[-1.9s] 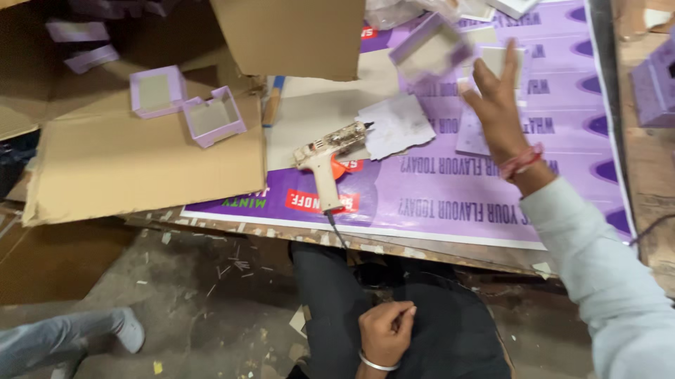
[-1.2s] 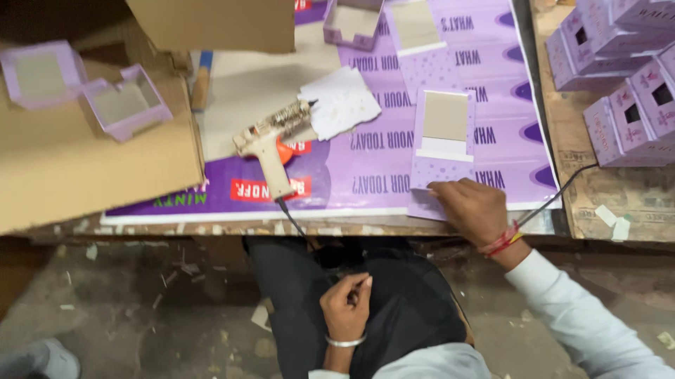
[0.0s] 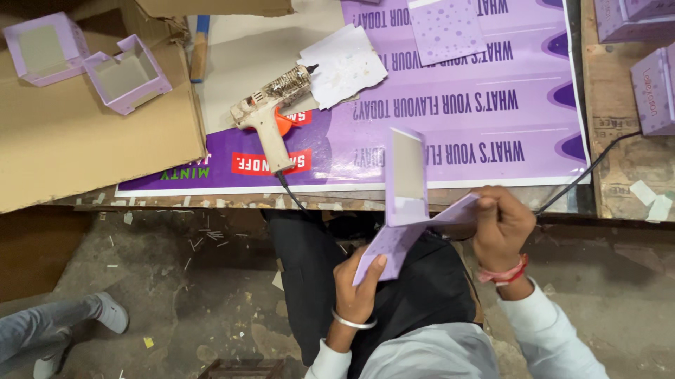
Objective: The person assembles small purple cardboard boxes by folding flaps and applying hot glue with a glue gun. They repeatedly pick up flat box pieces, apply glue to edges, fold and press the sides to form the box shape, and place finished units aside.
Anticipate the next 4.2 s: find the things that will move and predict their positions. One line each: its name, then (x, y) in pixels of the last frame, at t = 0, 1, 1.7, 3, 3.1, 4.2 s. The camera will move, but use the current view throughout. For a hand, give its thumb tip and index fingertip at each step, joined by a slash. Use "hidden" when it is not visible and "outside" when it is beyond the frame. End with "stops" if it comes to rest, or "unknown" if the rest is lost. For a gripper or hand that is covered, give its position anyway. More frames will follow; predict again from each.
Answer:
flat purple dotted box cover: (399, 211) (385, 249) (433, 144) (388, 255) (378, 258) (372, 268)
flat purple dotted box cover: (456, 213) (473, 68) stops
left hand: (378, 256)/(378, 245) (361, 289)/(365, 286) (360, 286)/(366, 270) (398, 295)/(393, 278) (386, 289)/(383, 276) (344, 298)/(342, 287)
right hand: (490, 191)/(479, 200) (397, 193)/(397, 163) (452, 209)/(473, 195) (398, 228)/(391, 208) (396, 234)/(392, 212) (414, 256)/(417, 243)

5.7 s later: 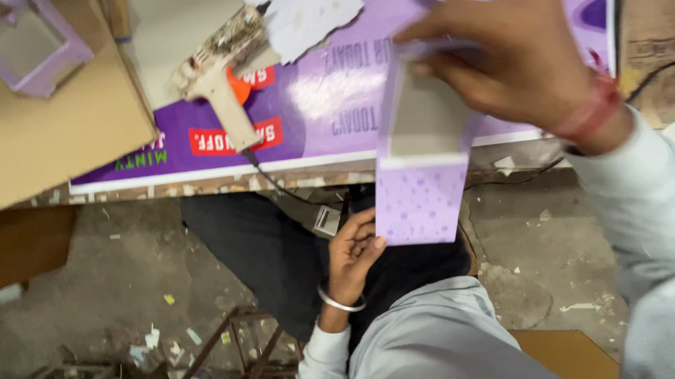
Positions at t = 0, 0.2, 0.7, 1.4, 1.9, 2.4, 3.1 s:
hot glue gun: (214, 76) (214, 76) (214, 76) (214, 76) (215, 90) (287, 95) (350, 153)
flat purple dotted box cover: (424, 153) (393, 118) (432, 127) (390, 115) stops
left hand: (380, 241)/(379, 218) (405, 222)/(395, 200) (397, 168)/(383, 133) (367, 159)/(349, 142) (246, 94)/(214, 102) (288, 108)/(272, 87) (358, 190)/(357, 173)
right hand: (421, 67)/(412, 43) (414, 43)/(398, 5) (413, 224)/(429, 199) (431, 112)/(430, 88) (423, 100)/(428, 84) (435, 101)/(434, 85) (445, 89)/(427, 82)

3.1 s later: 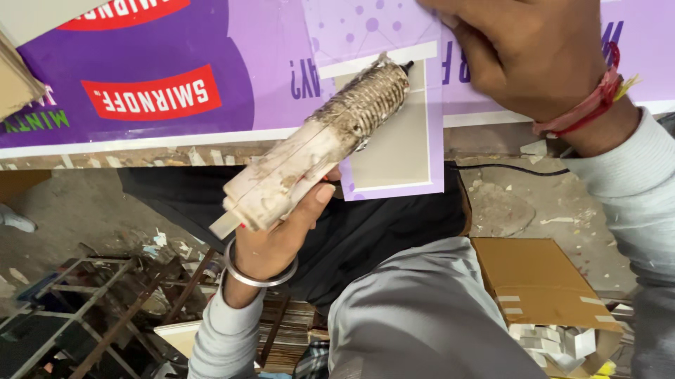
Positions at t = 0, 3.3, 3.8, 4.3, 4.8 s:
hot glue gun: (311, 147) (264, 164) (319, 146) (181, 146) (112, 17)
left hand: (327, 187)/(326, 161) (288, 203)/(282, 189) (327, 190)/(316, 170) (203, 178)/(214, 154) (37, 12)/(117, 69)

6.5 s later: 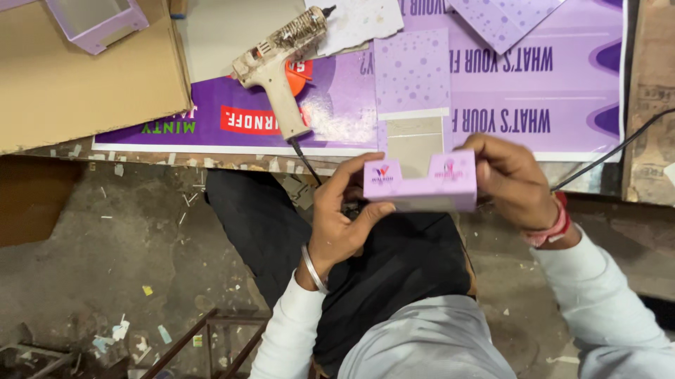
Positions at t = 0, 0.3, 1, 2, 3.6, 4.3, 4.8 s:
purple notched box tray: (420, 181) (427, 111) (427, 106) (434, 117) (481, 115) (464, 115) (449, 103)
left hand: (396, 197)/(376, 144) (391, 144)/(360, 93) (386, 134)/(374, 95) (392, 132)/(374, 100) unknown
right hand: (475, 168)/(451, 165) (448, 139)/(468, 90) (452, 129)/(462, 87) (455, 132)/(463, 103) (494, 114)/(483, 116) (461, 105)/(463, 114) (492, 111)/(509, 96)

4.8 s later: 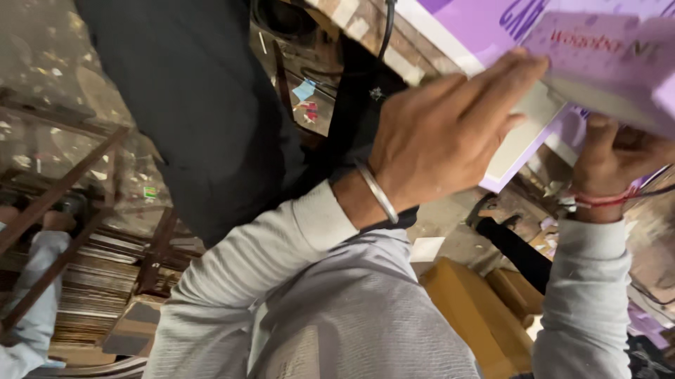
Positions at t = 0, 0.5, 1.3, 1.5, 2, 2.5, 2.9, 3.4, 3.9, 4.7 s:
purple notched box tray: (606, 63) (617, 107) (629, 111) (625, 110) (618, 105) (611, 98) (599, 67) (582, 65) (586, 67) (562, 62)
left hand: (523, 111)/(536, 63) (517, 111)/(526, 84) (523, 113)/(532, 41) (510, 132)/(519, 45) (495, 115)/(507, 51) (554, 116)/(630, 11) (568, 86)/outside (537, 76)/(640, 3) (553, 81)/(637, 2) outside
right hand: (602, 94)/(625, 84) (602, 125)/(636, 87) (585, 128)/(649, 110) (576, 142)/(646, 114) (585, 153)/(650, 103) (575, 109)/(622, 85) (567, 114)/(657, 60) (562, 109)/(645, 49) (562, 113)/(645, 57) (567, 108)/(628, 65)

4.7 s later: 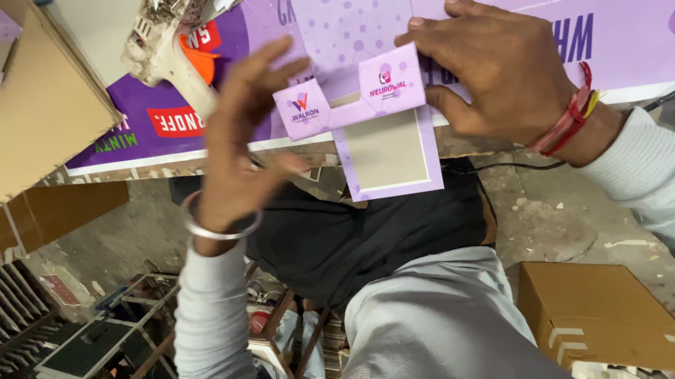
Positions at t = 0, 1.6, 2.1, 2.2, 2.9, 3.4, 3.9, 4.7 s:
purple notched box tray: (350, 95) (389, 97) (369, 102) (365, 105) (351, 109) (351, 109) (383, 69) (359, 290)
flat purple dotted box cover: (378, 121) (378, 121) (378, 121) (378, 121) (378, 121) (378, 121) (378, 121) (438, 242)
left hand: (304, 128)/(270, 47) (375, 74)/(375, 52) (382, 76)/(383, 55) (386, 74)/(387, 52) (384, 71)/(385, 48) (376, 69)/(377, 47) (389, 88)/(365, 25) (341, 270)/(309, 270)
right hand: (427, 91)/(409, 44) (429, 84)/(419, 47) (433, 75)/(417, 44) (437, 77)/(417, 45) (421, 90)/(407, 41) (421, 93)/(417, 40) (421, 92)/(396, 10) (516, 259)/(499, 42)

